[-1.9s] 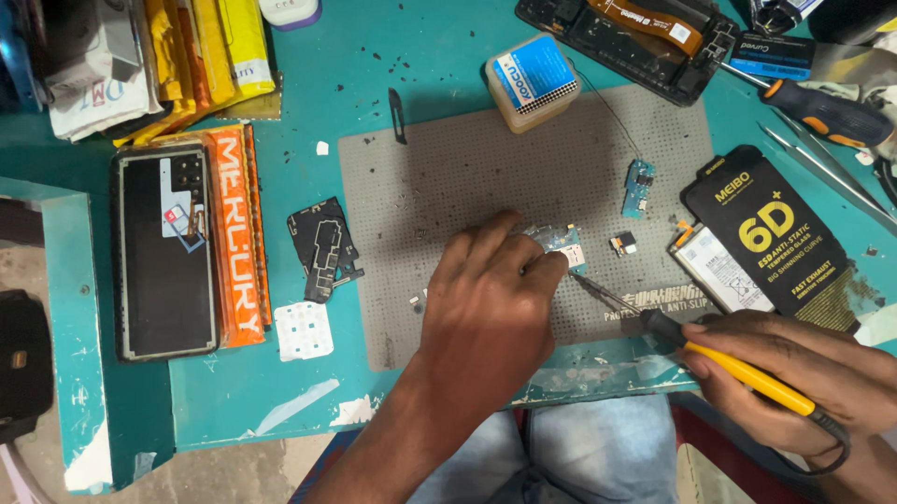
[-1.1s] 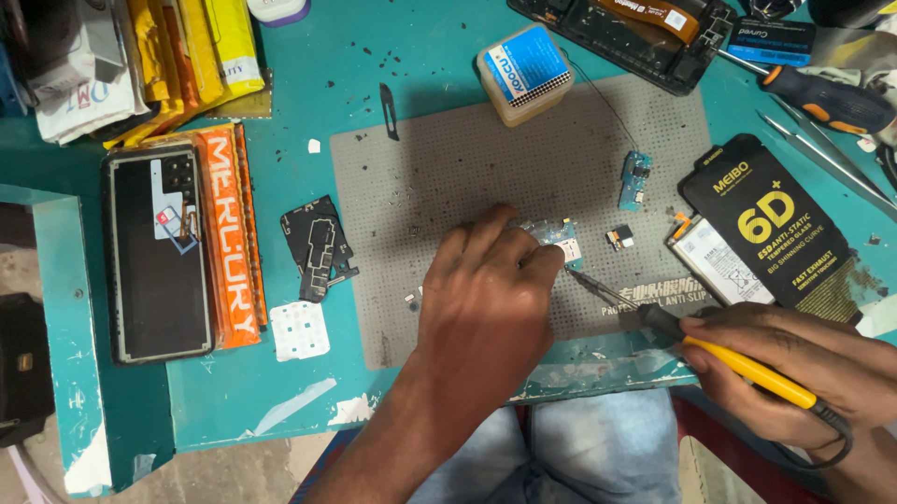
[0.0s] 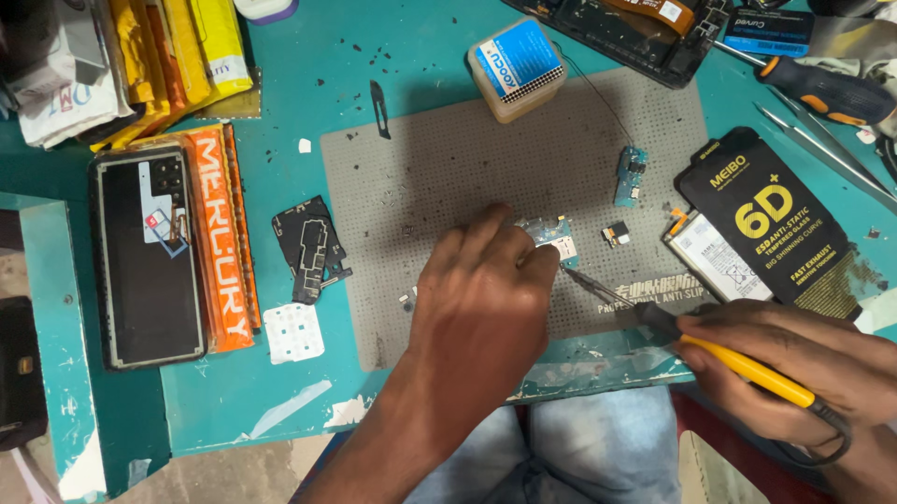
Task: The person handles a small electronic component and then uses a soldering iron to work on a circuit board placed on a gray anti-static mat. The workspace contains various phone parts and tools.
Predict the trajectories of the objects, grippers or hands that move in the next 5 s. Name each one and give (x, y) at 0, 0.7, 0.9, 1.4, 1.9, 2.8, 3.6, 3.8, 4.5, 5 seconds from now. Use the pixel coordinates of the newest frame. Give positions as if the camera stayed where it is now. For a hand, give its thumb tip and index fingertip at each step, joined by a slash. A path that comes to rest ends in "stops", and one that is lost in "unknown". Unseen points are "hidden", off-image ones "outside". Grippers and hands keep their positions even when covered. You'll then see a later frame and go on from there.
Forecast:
left hand: (514, 286)/(538, 265) (514, 282)/(533, 271) (515, 282)/(534, 271) (517, 281)/(532, 275) stops

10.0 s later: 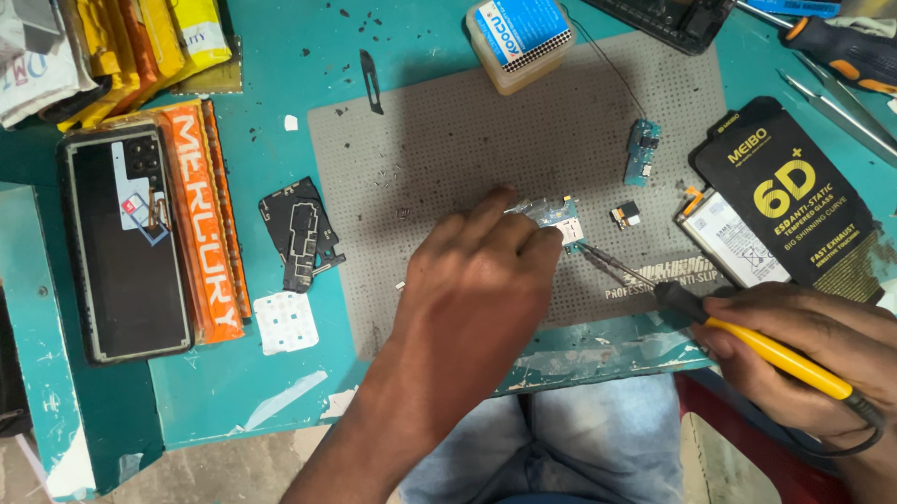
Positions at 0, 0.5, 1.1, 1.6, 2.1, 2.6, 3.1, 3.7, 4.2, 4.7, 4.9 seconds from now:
yellow-handled soldering iron: (725, 328) (727, 326) (728, 328) (735, 335) (739, 337) (742, 336) (754, 360) (799, 368) (811, 407) (816, 407) (804, 403)
blue phone motherboard with metal SIM slot: (554, 218) (553, 218) (554, 220) (554, 224) (554, 224) (554, 224) (542, 227) (520, 215) (511, 206) stops
left hand: (515, 262)/(532, 253) (518, 266)/(543, 234) (537, 254)/(548, 234) (515, 269)/(542, 249) (545, 275)/(542, 263) (550, 275)/(546, 260) (547, 274)/(539, 267) (520, 250)/(514, 243) (514, 246)/(506, 235) (511, 247)/(505, 240) (515, 246)/(506, 244)
right hand: (713, 330)/(715, 297) (715, 325)/(722, 296) (719, 328)/(726, 294) (735, 361)/(721, 341) (740, 345)/(736, 315) (742, 336)/(740, 308) (759, 369)/(755, 335) (799, 374)/(811, 340) (812, 403)/(824, 365) (824, 432)/(834, 390) (815, 438)/(821, 390)

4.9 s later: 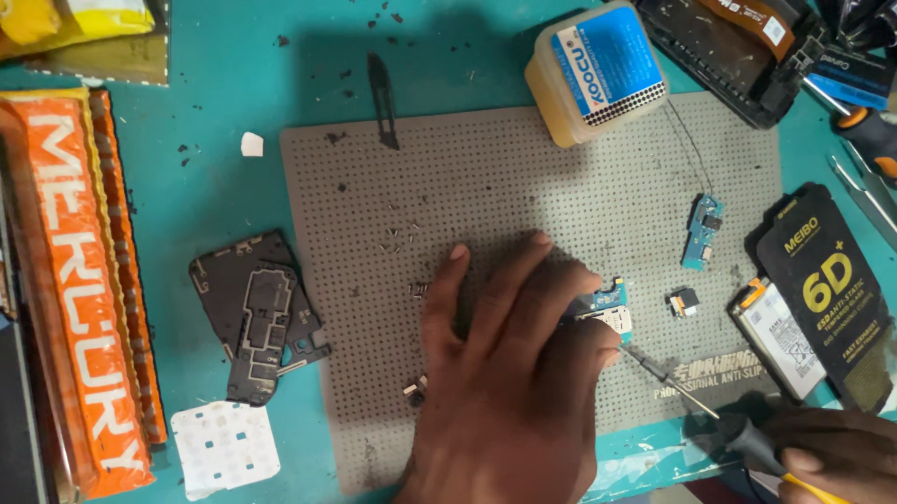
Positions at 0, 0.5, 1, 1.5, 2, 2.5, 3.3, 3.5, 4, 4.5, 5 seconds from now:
yellow-handled soldering iron: (768, 456) (753, 457) (747, 454) (763, 462) (757, 462) (751, 452) (743, 448) stops
left hand: (608, 358)/(596, 355) (610, 367)/(608, 360) (600, 362)/(599, 357) (602, 375)/(597, 354) (624, 396)/(607, 380) (609, 380)/(598, 357) (598, 373)/(592, 358) stops
right hand: (771, 485)/(791, 450) (753, 465)/(776, 438) (754, 457)/(764, 436) (764, 476)/(792, 461) (752, 473)/(785, 462) (755, 472)/(773, 446) (746, 459)/(759, 444) stops

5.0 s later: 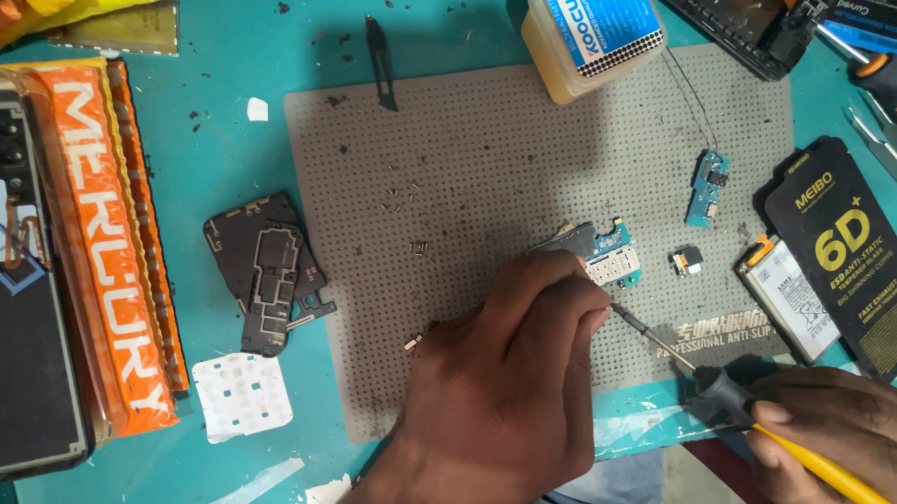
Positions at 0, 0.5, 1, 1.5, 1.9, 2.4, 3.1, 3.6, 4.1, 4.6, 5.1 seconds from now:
yellow-handled soldering iron: (748, 416) (753, 417) (750, 415) (782, 407) (777, 405) (770, 409) (770, 409) (768, 409) (772, 411) (765, 415) (773, 416)
blue phone motherboard with metal SIM slot: (597, 253) (596, 257) (594, 261) (586, 271) (585, 267) (587, 266) (587, 265) (588, 264) (598, 266) (603, 274) (592, 268)
left hand: (594, 324)/(587, 312) (593, 322)/(583, 308) (588, 325)/(584, 310) (588, 338)/(580, 325) (600, 343)/(592, 319) (596, 338)/(589, 314) (595, 337)/(591, 315) (600, 339)/(593, 315) (606, 337)/(595, 313) (607, 322)/(602, 311) (603, 321)/(606, 312)
right hand: (752, 432)/(762, 409) (752, 430)/(766, 410) (753, 426)/(764, 406) (820, 440)/(821, 396) (794, 432)/(781, 406) (787, 435)/(794, 403) (790, 431)/(799, 396) (787, 433)/(796, 399) (784, 440)/(794, 407) (773, 424)/(785, 398) (782, 428)/(792, 400)

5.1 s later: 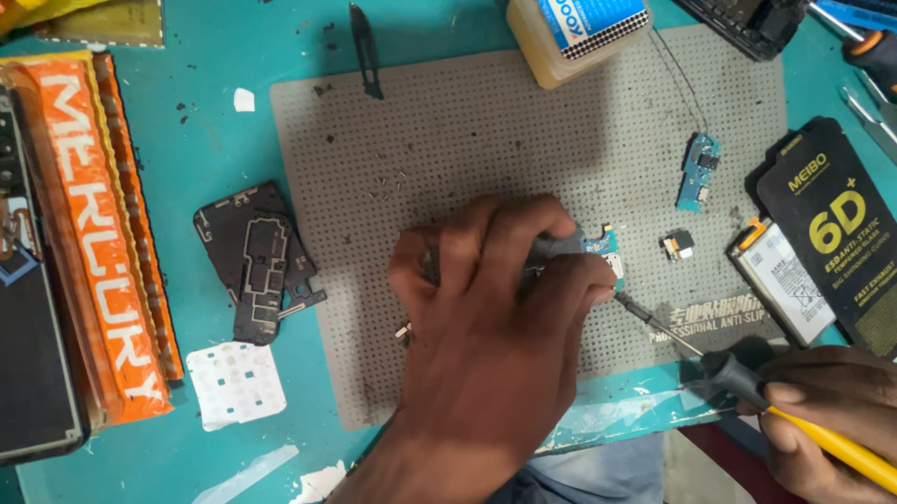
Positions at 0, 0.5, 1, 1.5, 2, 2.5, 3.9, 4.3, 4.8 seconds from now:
yellow-handled soldering iron: (764, 399) (775, 389) (780, 387) (778, 394) (776, 393) (777, 395) (798, 384) stops
blue phone motherboard with metal SIM slot: (579, 249) (567, 244) (566, 242) (566, 250) (559, 248) stops
left hand: (591, 302)/(593, 292) (593, 290)/(581, 280) (585, 286)/(564, 288) (575, 300)/(578, 294) (572, 292)/(596, 290) (570, 302)/(597, 294) (569, 294)/(595, 285) stops
right hand: (773, 410)/(782, 382) (794, 411)/(805, 373) (794, 412)/(810, 372) (792, 415)/(806, 380) (783, 417)/(795, 382) (791, 421)/(803, 384) (806, 403)/(811, 427) (814, 401)/(819, 357) (810, 401)/(803, 380)

